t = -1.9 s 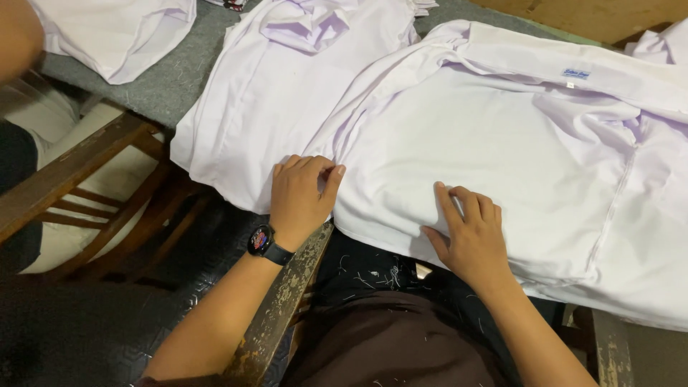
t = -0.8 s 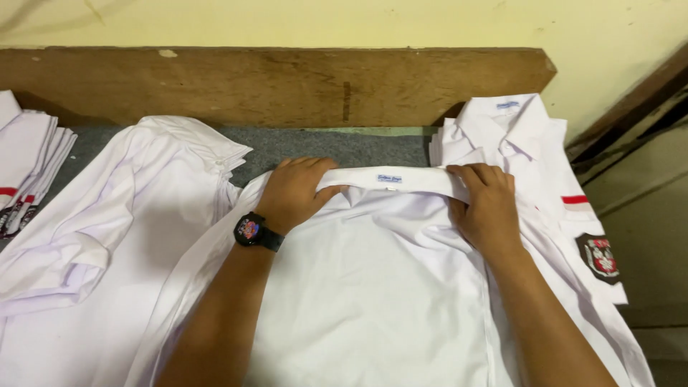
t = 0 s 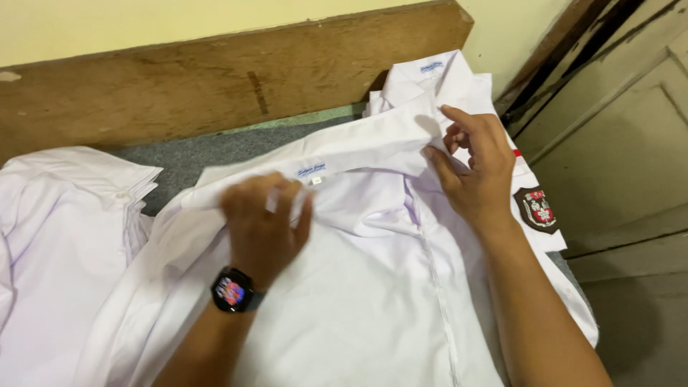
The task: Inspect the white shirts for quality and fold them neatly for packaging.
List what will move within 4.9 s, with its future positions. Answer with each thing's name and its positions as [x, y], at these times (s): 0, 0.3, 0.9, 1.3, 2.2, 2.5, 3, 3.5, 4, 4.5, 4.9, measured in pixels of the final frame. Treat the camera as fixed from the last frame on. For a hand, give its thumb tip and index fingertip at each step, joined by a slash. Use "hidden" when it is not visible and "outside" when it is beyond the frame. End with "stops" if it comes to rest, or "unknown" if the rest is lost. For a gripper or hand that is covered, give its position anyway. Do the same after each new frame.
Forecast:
white uniform shirt with badge: [349, 282] [345, 288] [353, 293] [353, 298] [359, 294] [362, 292] [348, 283] [305, 286] [300, 284] [298, 294] [295, 293]
left hand: [313, 196]/[301, 192] [373, 215]/[379, 202] [390, 246]/[383, 227] [379, 236]/[377, 223] [377, 229]/[374, 215] [381, 230]/[368, 219] [224, 214]/[194, 191] [161, 202]/[166, 221] [159, 210]/[165, 225] [169, 231]/[157, 223] [144, 217]/[160, 203]
right hand: [430, 145]/[446, 108] [399, 204]/[397, 198] [398, 240]/[388, 223] [389, 228]/[394, 233] [425, 207]/[415, 193] [418, 191]/[421, 173] [385, 207]/[379, 186] [230, 244]/[203, 207] [207, 237]/[187, 233] [224, 257]/[226, 259] [210, 270]/[219, 263]

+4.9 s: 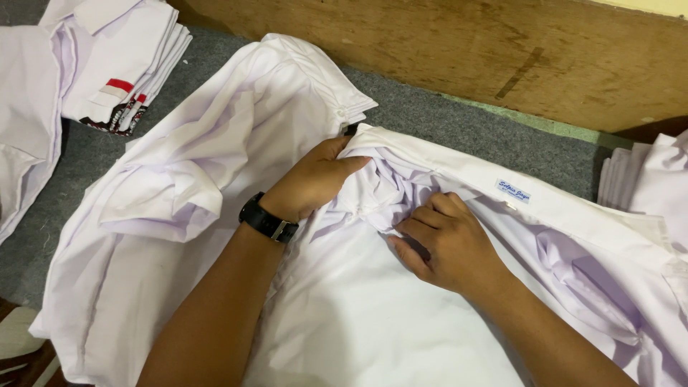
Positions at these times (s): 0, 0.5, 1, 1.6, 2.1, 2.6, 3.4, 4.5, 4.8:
white uniform shirt with badge: [435, 296] [441, 295] [440, 302] [441, 303] [433, 300] [434, 309] [449, 304] [452, 309] [446, 307]
left hand: [367, 157]/[369, 146] [377, 192]/[372, 142] [383, 197]/[378, 144] [381, 195]/[379, 144] [375, 179]/[376, 146] [377, 181]/[372, 138] [366, 186]/[377, 149] [399, 209]/[371, 135] [368, 171]/[366, 137]
right hand: [391, 236]/[399, 233] [389, 226]/[388, 212] [387, 232]/[388, 232] [383, 229]/[384, 230] [351, 247]/[352, 233] [339, 244]/[338, 242] [379, 354]/[368, 334] [332, 373]/[332, 362] [415, 226]/[417, 206]

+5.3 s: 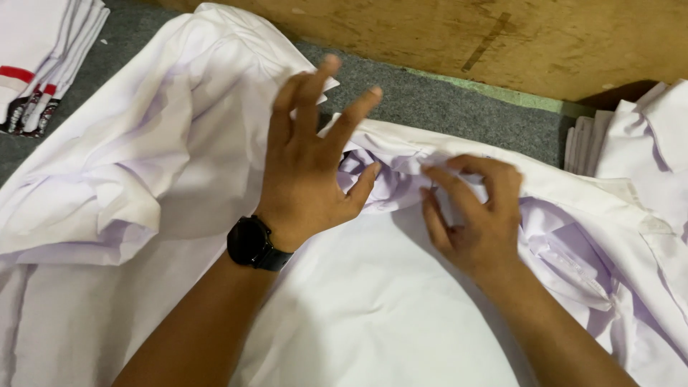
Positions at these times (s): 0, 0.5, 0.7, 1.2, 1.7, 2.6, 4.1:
white uniform shirt with badge: [441, 290] [434, 294] [439, 299] [439, 290] [445, 297] [449, 316] [515, 330]
left hand: [368, 157]/[364, 102] [359, 150]/[367, 155] [377, 165]/[349, 169] [357, 152]/[375, 129] [367, 152]/[368, 112] [431, 187]/[434, 146] [560, 216]/[558, 200]
right hand: [420, 191]/[424, 167] [442, 185]/[442, 171] [497, 240]/[493, 196] [522, 207]/[534, 166] [544, 260]/[538, 183] [492, 206]/[491, 200] [641, 236]/[640, 228]

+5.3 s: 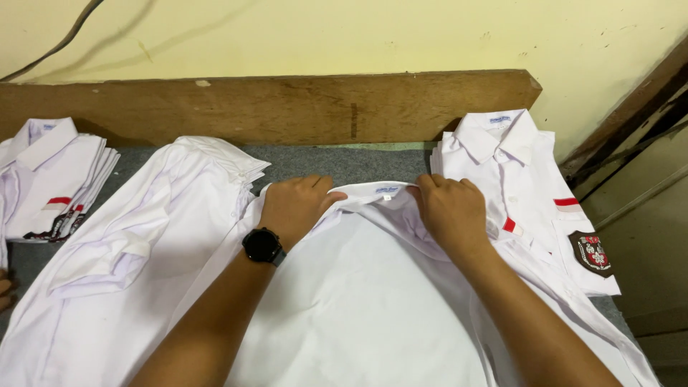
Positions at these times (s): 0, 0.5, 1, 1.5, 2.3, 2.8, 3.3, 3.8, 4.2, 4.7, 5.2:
white uniform shirt with badge: [371, 301] [359, 303] [365, 314] [366, 316] [362, 303] [360, 283] stops
left hand: [340, 195]/[320, 194] [287, 190]/[288, 169] [324, 222]/[339, 220] [347, 222]/[352, 214] [360, 218]/[360, 227] [364, 231]/[362, 232] [368, 230]/[364, 240] [373, 233]/[367, 244] [379, 234]/[364, 248] [372, 233]/[364, 248] [369, 232]/[364, 244]
right hand: [419, 189]/[423, 188] [469, 189]/[486, 194] [429, 215]/[428, 193] [434, 215]/[439, 219] [372, 225]/[378, 225] [374, 234]/[374, 235] [378, 238]/[384, 240] [385, 237]/[385, 237] [383, 240]/[378, 243] stops

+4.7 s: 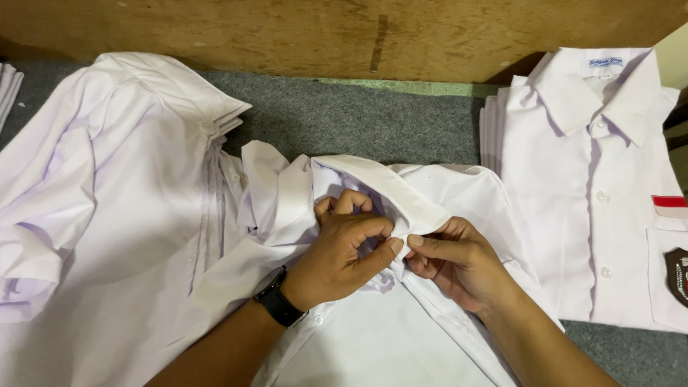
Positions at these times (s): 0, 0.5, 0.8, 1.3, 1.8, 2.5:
left hand: [398, 241]/[384, 257] [393, 235]/[383, 249] [393, 238]/[384, 253] [385, 250]/[372, 252] [388, 253]/[391, 239] [392, 243]/[387, 229]

